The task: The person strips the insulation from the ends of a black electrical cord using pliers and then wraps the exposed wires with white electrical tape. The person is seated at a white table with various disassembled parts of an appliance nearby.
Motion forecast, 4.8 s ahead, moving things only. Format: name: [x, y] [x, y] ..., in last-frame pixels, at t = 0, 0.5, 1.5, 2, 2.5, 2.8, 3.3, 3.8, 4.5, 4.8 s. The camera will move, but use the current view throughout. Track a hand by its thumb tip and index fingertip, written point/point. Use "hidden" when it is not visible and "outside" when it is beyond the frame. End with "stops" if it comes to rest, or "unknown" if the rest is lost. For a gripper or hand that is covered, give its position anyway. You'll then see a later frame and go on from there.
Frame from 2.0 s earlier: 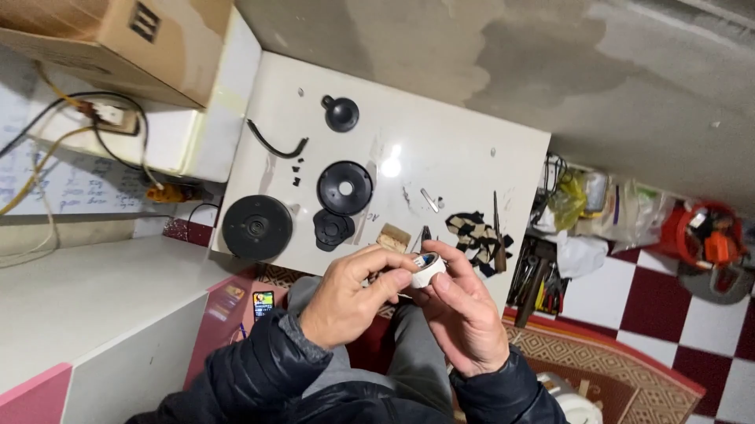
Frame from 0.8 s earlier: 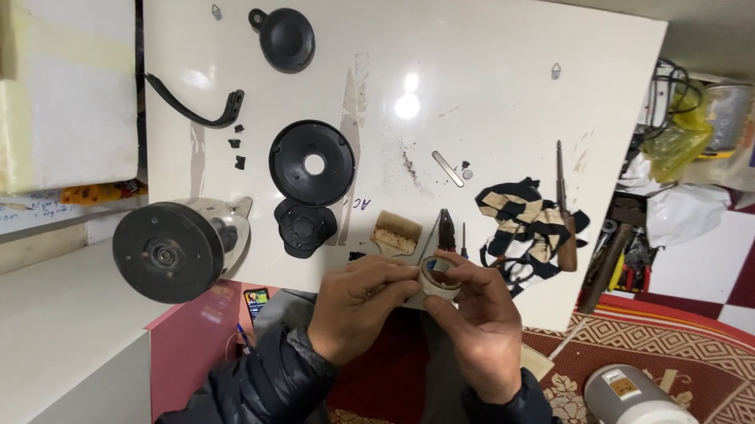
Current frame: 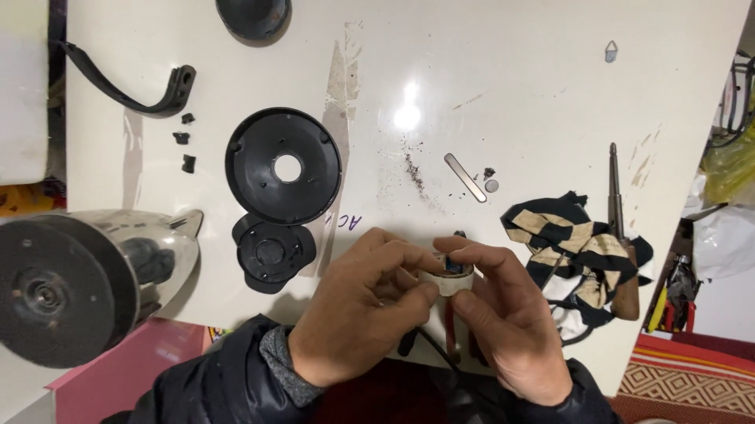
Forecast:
white electrical tape roll: [446, 273] [439, 272] hidden hidden hidden hidden [405, 394] [406, 392] [407, 389] [398, 394]
left hand: [429, 288]/[440, 270] [431, 293]/[429, 288] outside/[385, 418] outside [368, 415]/[355, 414] [376, 411]/[376, 412] [394, 403]/[393, 399] [386, 413]/[383, 413] [388, 415]/[395, 414] [382, 413]/[391, 402]
right hand: [458, 298]/[453, 259] [452, 284]/[438, 247] unknown

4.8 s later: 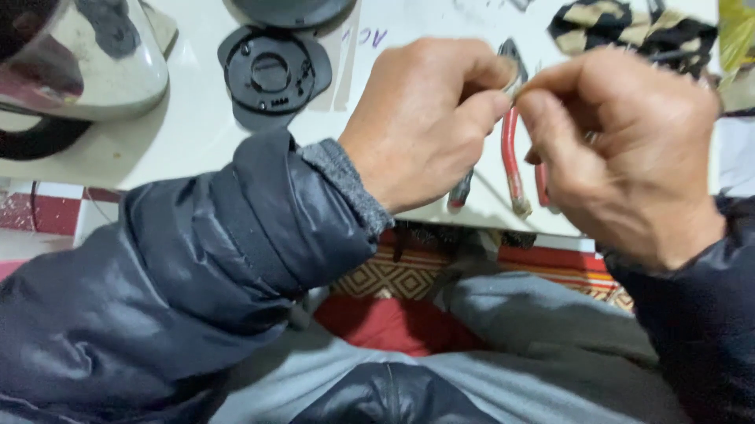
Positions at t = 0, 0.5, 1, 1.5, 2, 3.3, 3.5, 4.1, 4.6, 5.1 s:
white electrical tape roll: [514, 75] [495, 68] [490, 73] [494, 80] [511, 93] [523, 105] [523, 86] [519, 86] [522, 109] [520, 96]
left hand: [497, 100]/[502, 104] [497, 96]/[502, 106] [496, 105]/[508, 103] [500, 112]/[487, 129] [509, 107]/[521, 107] [523, 100]/[515, 115] [506, 81]/[504, 96] [504, 29]/[498, 57] [504, 84]/[491, 85] [511, 75]/[492, 79]
right hand: [534, 91]/[528, 101] [523, 92]/[521, 97] [538, 89]/[530, 99] [531, 87]/[527, 103] [542, 100]/[538, 114] [555, 101]/[560, 113] [575, 82]/[556, 94] [525, 114]/[525, 92] [513, 132]/[531, 121] [503, 112]/[513, 76]

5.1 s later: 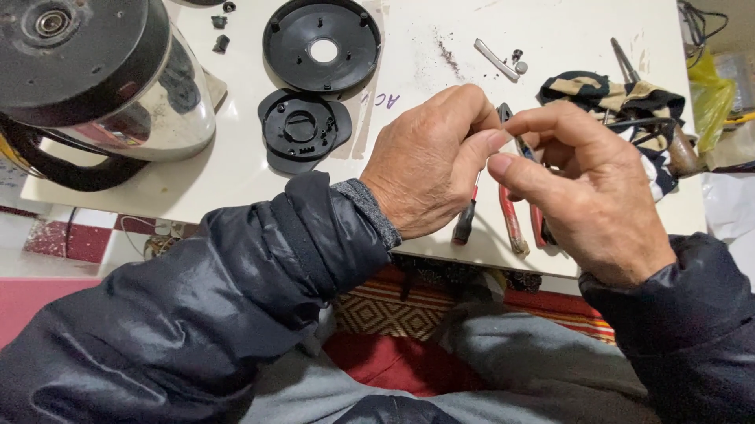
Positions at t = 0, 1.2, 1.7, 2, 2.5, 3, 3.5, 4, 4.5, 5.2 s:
white electrical tape roll: [507, 153] [502, 197] [485, 206] [483, 210] [475, 215] [475, 213] [481, 206] [472, 206] [473, 197] [477, 197]
black power cord with round connector: [635, 122] [635, 122] [459, 159] [461, 157] [495, 145] [528, 147] [534, 145] [534, 135] [541, 127] [544, 118]
left hand: [498, 137]/[484, 139] [372, 159]/[372, 164] [400, 194]/[395, 175] [398, 193]/[393, 183] [406, 183]/[406, 171] [440, 196]/[439, 181] [453, 190]/[448, 182] [444, 191]/[455, 175] [432, 183]/[457, 170] [423, 180]/[454, 163]
right hand: [495, 164]/[502, 137] [491, 174]/[489, 171] [482, 182]/[472, 181] [478, 185]/[467, 183] [471, 190]/[457, 197] [474, 191]/[456, 195] [484, 178]/[470, 180] [476, 187]/[470, 178] [482, 181]/[475, 169] [489, 183]/[475, 163]

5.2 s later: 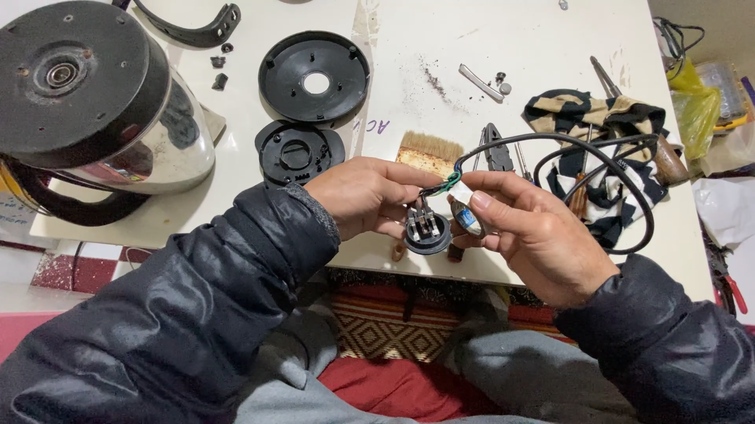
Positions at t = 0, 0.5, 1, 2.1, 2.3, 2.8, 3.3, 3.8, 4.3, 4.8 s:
white electrical tape roll: [465, 216] [465, 217] [457, 212] [449, 211] [449, 214] [450, 209] [455, 208] [457, 166] [460, 157] [461, 153]
black power cord with round connector: [523, 138] [523, 136] [523, 136] [518, 140] [521, 138] [529, 142] [532, 141] [555, 155] [566, 150] [560, 149]
left hand: [413, 201]/[443, 184] [422, 197]/[442, 191] [436, 203]/[447, 186] [432, 187]/[436, 194] [437, 187]/[438, 202] [441, 194]/[445, 190] [444, 189]/[439, 160] [442, 188]/[454, 147] [445, 180]/[437, 148] [448, 186]/[436, 172]
right hand: [475, 202]/[461, 183] [471, 203]/[460, 180] [465, 206]/[458, 182] [450, 219]/[455, 245] [446, 217]/[450, 242] [446, 206]/[438, 216] [452, 199]/[446, 189] [466, 178]/[459, 162] [461, 161]/[461, 163] [459, 156]/[457, 158]

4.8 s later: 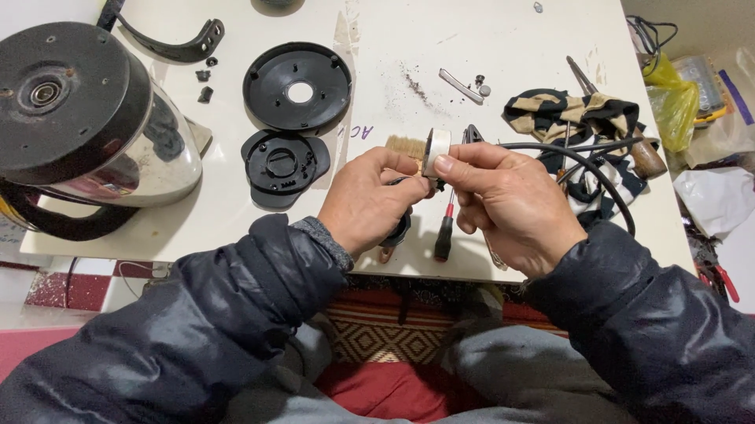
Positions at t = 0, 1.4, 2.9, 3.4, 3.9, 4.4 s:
black power cord with round connector: [531, 145] [516, 142] [509, 138] stops
left hand: [426, 186]/[416, 173] [416, 184]/[435, 177] [416, 183]/[429, 172] [413, 187]/[430, 171] [408, 183]/[431, 170] [403, 183]/[427, 169]
right hand: [434, 156]/[434, 158] [443, 170]/[444, 173] [436, 181]/[425, 196] [437, 185]/[426, 200] [439, 184]/[422, 182] [441, 185]/[423, 171]

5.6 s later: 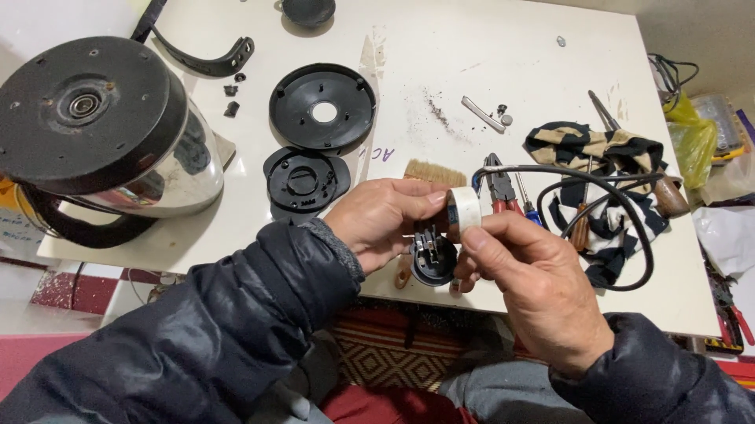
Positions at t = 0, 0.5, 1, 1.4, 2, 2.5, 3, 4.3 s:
white electrical tape roll: [464, 213] [457, 229] [461, 232] [469, 240] [473, 242] [465, 204] [456, 197] [480, 239]
black power cord with round connector: [537, 168] [529, 172] [524, 170] [529, 171] [539, 186] [545, 185] [538, 184] [533, 192]
left hand: [445, 200]/[456, 197] [443, 199]/[451, 197] [449, 206]/[456, 190] [453, 206]/[461, 196] [462, 227]/[470, 210] [462, 233]/[439, 210] [457, 230]/[463, 211] [447, 228]/[461, 215]
right hand: [470, 236]/[460, 254] [462, 260]/[445, 251] [468, 246]/[462, 271] [474, 251]/[482, 280] [473, 252]/[477, 257] [474, 238]/[476, 228] [498, 245]/[494, 215] [493, 246]/[500, 275]

